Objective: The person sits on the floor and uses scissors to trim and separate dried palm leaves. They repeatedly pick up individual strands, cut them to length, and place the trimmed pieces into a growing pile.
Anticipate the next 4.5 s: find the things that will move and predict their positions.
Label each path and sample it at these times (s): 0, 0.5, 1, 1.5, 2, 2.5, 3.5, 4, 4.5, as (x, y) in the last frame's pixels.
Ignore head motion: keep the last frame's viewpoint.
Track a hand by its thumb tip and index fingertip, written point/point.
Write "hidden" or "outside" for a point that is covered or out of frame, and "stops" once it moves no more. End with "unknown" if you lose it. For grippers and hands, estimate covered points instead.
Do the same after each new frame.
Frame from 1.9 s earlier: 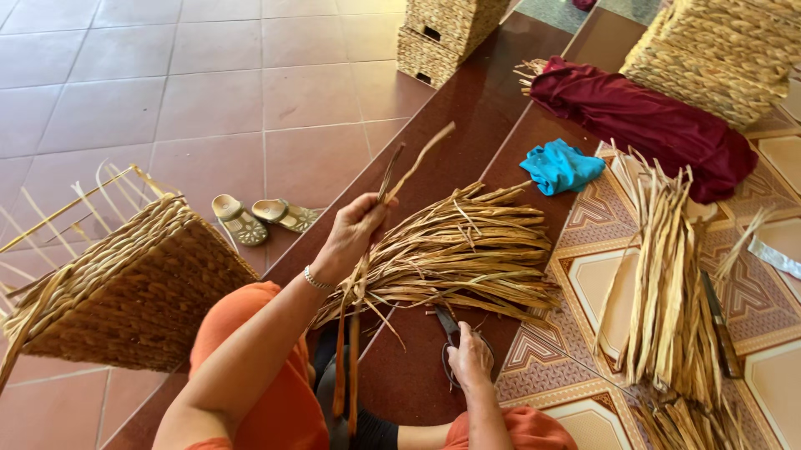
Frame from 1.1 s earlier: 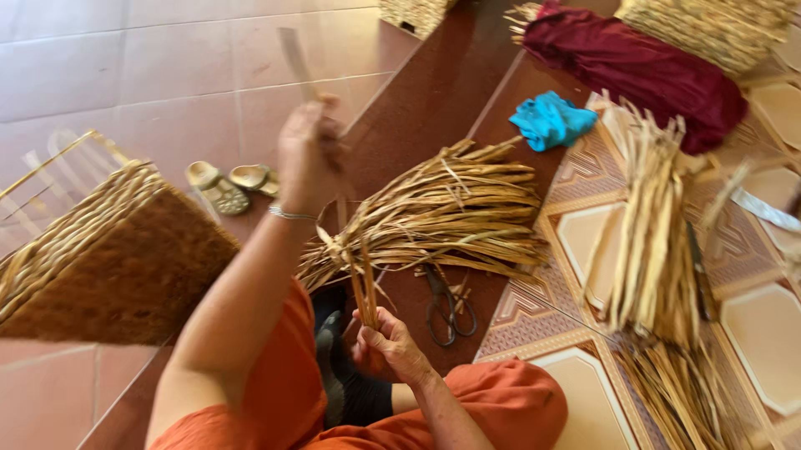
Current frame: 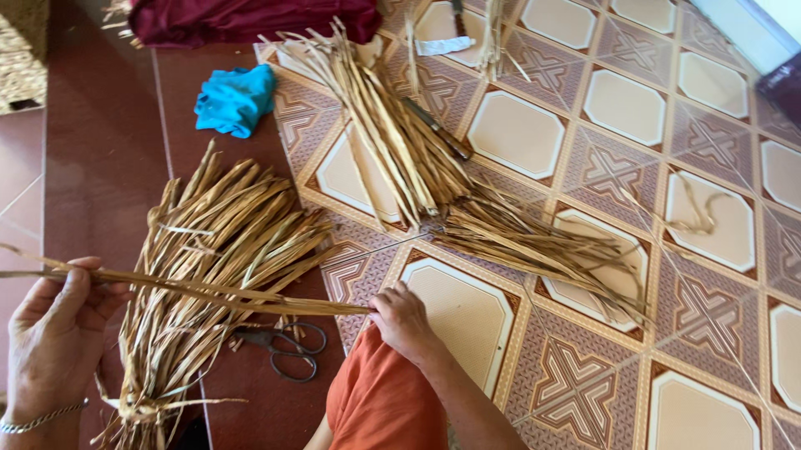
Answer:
pair of dried leaf strands: (194, 289) (579, 249) (550, 251) hidden hidden hidden hidden hidden hidden
long dried leaf strand: hidden hidden hidden hidden (308, 251) (274, 272) (316, 252) (240, 296) (220, 348)
left hand: (80, 278)/(93, 272) (137, 302)/(134, 279) (147, 320)/(149, 298) (179, 316)/(186, 295) (196, 296)/(201, 280) (227, 297)/(228, 281) (215, 309)/(212, 316) (244, 299)/(239, 281) (249, 295)/(255, 284)
right hand: (369, 311)/(371, 305) (525, 249)/(522, 250) (469, 223)/(469, 227) (440, 212)/(443, 224) (288, 251)/(299, 267) (295, 251)/(289, 248) (457, 175)/(446, 184) (294, 246)/(296, 245) (275, 278)/(275, 266)

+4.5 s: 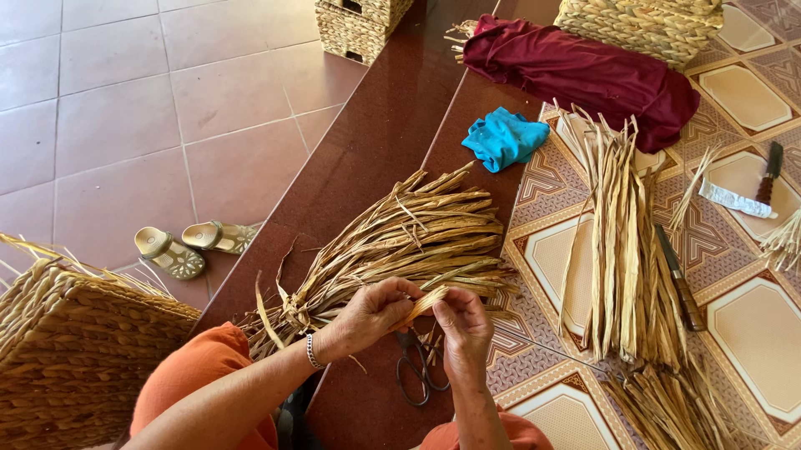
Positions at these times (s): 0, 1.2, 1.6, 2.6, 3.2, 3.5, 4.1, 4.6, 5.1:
tied bundle of dried leaves: (394, 246) (394, 246) (394, 246) (394, 246) (394, 246) (394, 246) (394, 246) (395, 255) (390, 277)
long dried leaf strand: (363, 328) (338, 335) (343, 351) (333, 373) (347, 383) (392, 378) (411, 379) (410, 337) (401, 375)
left hand: (412, 305)/(421, 298) (416, 315)/(412, 307) (408, 317)/(408, 311) (414, 324)/(405, 327) (412, 325)/(406, 341) (429, 352)/(422, 371) (394, 391)/(387, 406) (344, 336)/(337, 301) (361, 241)/(331, 225)
right hand: (438, 306)/(445, 297) (421, 314)/(425, 308) (420, 312)/(417, 301) (425, 310)/(422, 313) (427, 302)/(413, 310) (486, 291)/(480, 288) (565, 305)/(555, 306) (557, 317)/(542, 314) (495, 328)/(482, 329)

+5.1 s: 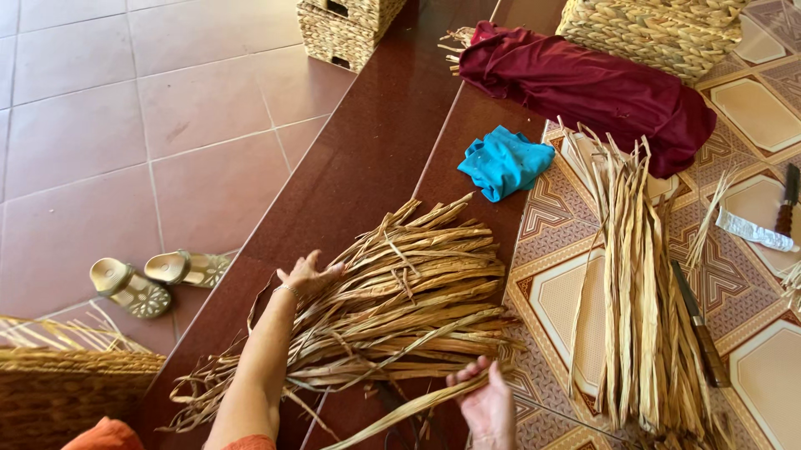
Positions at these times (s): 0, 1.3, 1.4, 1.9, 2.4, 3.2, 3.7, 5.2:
tied bundle of dried leaves: (382, 306) (398, 279) (398, 275) (392, 271) stops
long dried leaf strand: (394, 415) (374, 390) (376, 390) (375, 395) (402, 383) (474, 368) (420, 385) (376, 373)
wide dried leaf strand: hidden hidden hidden (369, 326) (412, 322) (451, 344) (372, 328) (441, 393)
left hand: (351, 266)/(319, 246) (349, 296)/(361, 236) (361, 288)/(378, 237) (459, 308)/(464, 300) (465, 328)/(464, 310) (333, 322)/(328, 319) (479, 355)/(478, 328) (463, 395)/(454, 411)
right hand: (495, 361)/(481, 364) (489, 351)/(478, 350) (490, 349)/(480, 348) (502, 350)/(494, 347) (547, 351)/(544, 352) (655, 392)/(646, 394) (504, 339)/(509, 342) (519, 337)/(508, 332)

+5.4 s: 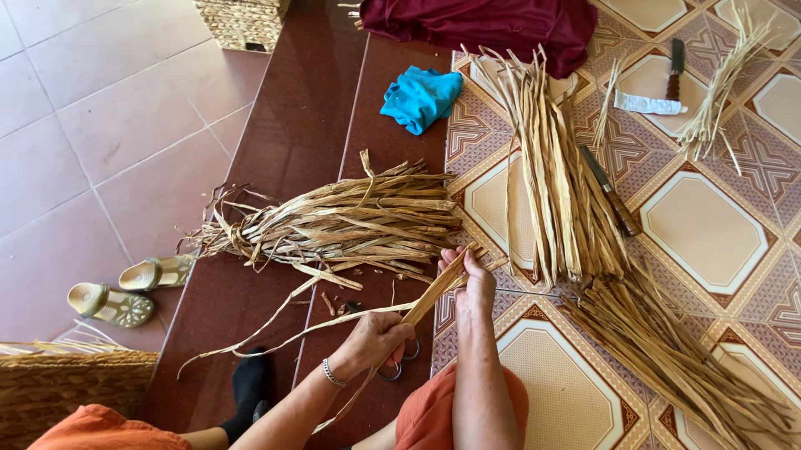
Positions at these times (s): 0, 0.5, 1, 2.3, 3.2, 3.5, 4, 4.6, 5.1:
dark metal scissors: (394, 355) (394, 355) (394, 355) (394, 355) (375, 320) (362, 319) (306, 284) (330, 284) (329, 290)
long dried leaf strand: (357, 315) (364, 305) (364, 288) (340, 268) (192, 221) (235, 274) (263, 280) (264, 290) (259, 297)
wide dried leaf strand: (403, 325) (379, 345) (368, 278) (310, 259) (182, 216) (236, 250) (270, 252) (278, 249) (278, 260)
left hand: (410, 327)/(407, 342) (358, 370)/(355, 377) (308, 316)/(306, 300) (166, 236)/(181, 227) (208, 225)/(217, 226) (262, 232)/(272, 235) (294, 248)/(299, 257) (290, 250)/(305, 264) (300, 262)/(305, 274)
right hand: (470, 252)/(463, 251) (486, 252)/(481, 250) (493, 253)/(487, 249) (453, 259)/(450, 255) (406, 322)/(402, 304) (378, 322)/(385, 298) (336, 286)/(329, 254) (342, 292)/(337, 272) (341, 299)/(335, 274)

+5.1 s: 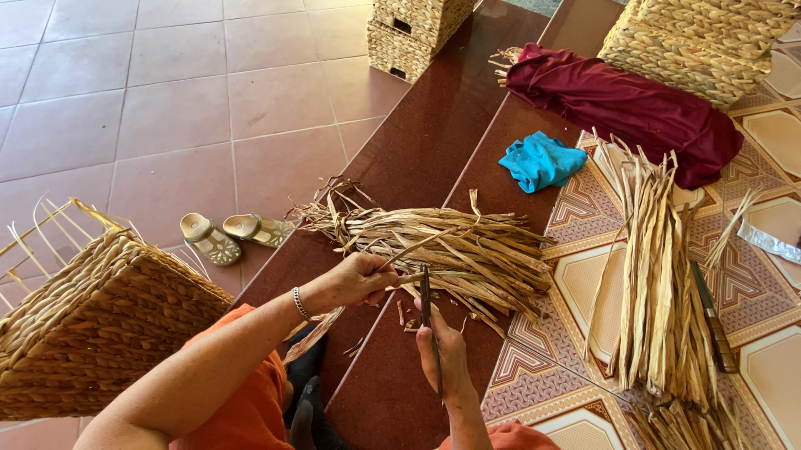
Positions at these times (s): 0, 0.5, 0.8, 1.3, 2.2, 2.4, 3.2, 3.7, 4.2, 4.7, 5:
dark metal scissors: (427, 315) (443, 313) (449, 314) (427, 334) (444, 365) stops
long dried leaf strand: (350, 294) (352, 303) (353, 308) (348, 266) (430, 319) (441, 326) (447, 336) (448, 365) (431, 380) (409, 381) (407, 344)
wide dried leaf strand: (378, 267) (384, 278) (376, 293) (350, 256) (430, 310) (447, 319) (458, 324) (457, 356) (437, 370) (416, 370) (415, 337)
left hand: (396, 277)/(395, 289) (397, 274)/(392, 304) (400, 289)/(392, 317) (382, 236)/(392, 237) (451, 315)/(452, 290) (441, 316)/(432, 330) (428, 348)/(420, 354) (415, 378)/(405, 383) (378, 388)/(369, 398) (348, 383)/(338, 397) (356, 358)/(354, 368)
right hand: (423, 326)/(419, 300) (433, 323)/(438, 291) (440, 322)/(440, 296) (426, 347)/(437, 321) (438, 313)/(432, 320) (482, 308)/(470, 311) (470, 316)/(464, 315) (542, 326)/(538, 322) (569, 336)/(565, 334) (579, 339)/(577, 340) (584, 334)/(581, 330)

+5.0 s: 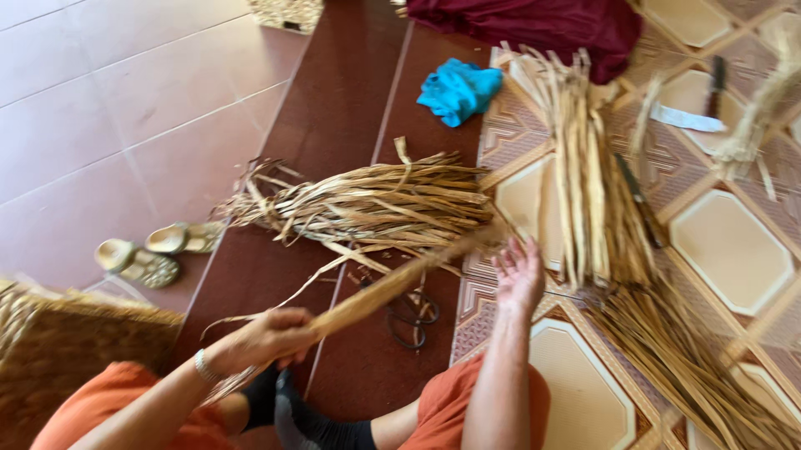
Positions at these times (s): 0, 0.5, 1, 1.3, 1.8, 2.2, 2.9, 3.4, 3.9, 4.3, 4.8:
long dried leaf strand: (363, 304) (264, 170) (287, 191) (409, 108) (586, 184) hidden hidden hidden hidden hidden hidden
wide dried leaf strand: (369, 295) (278, 147) (287, 148) (418, 92) (594, 182) hidden hidden hidden hidden hidden hidden
pale dried leaf strand: hidden hidden hidden hidden hidden hidden (402, 206) (476, 204) (615, 150) (370, 268) (363, 309)
left hand: (314, 332)/(316, 342) (313, 209)/(308, 196) (318, 223)/(325, 219) (344, 249)/(339, 202) (348, 302)/(352, 262) (351, 306)/(355, 266) (350, 295)/(355, 261) (367, 281)/(374, 269) (373, 279)/(379, 270) (376, 258)/(374, 235) (403, 262)/(397, 284)
right hand: (528, 245)/(526, 242) (358, 290)/(347, 269) (349, 301)/(355, 276) (444, 235)/(440, 229) (589, 268)/(607, 265) (585, 266)/(586, 268) (471, 210)/(478, 205) (606, 234)/(576, 237) (614, 272)/(615, 263) (431, 234)/(423, 236) (422, 239)/(406, 240)

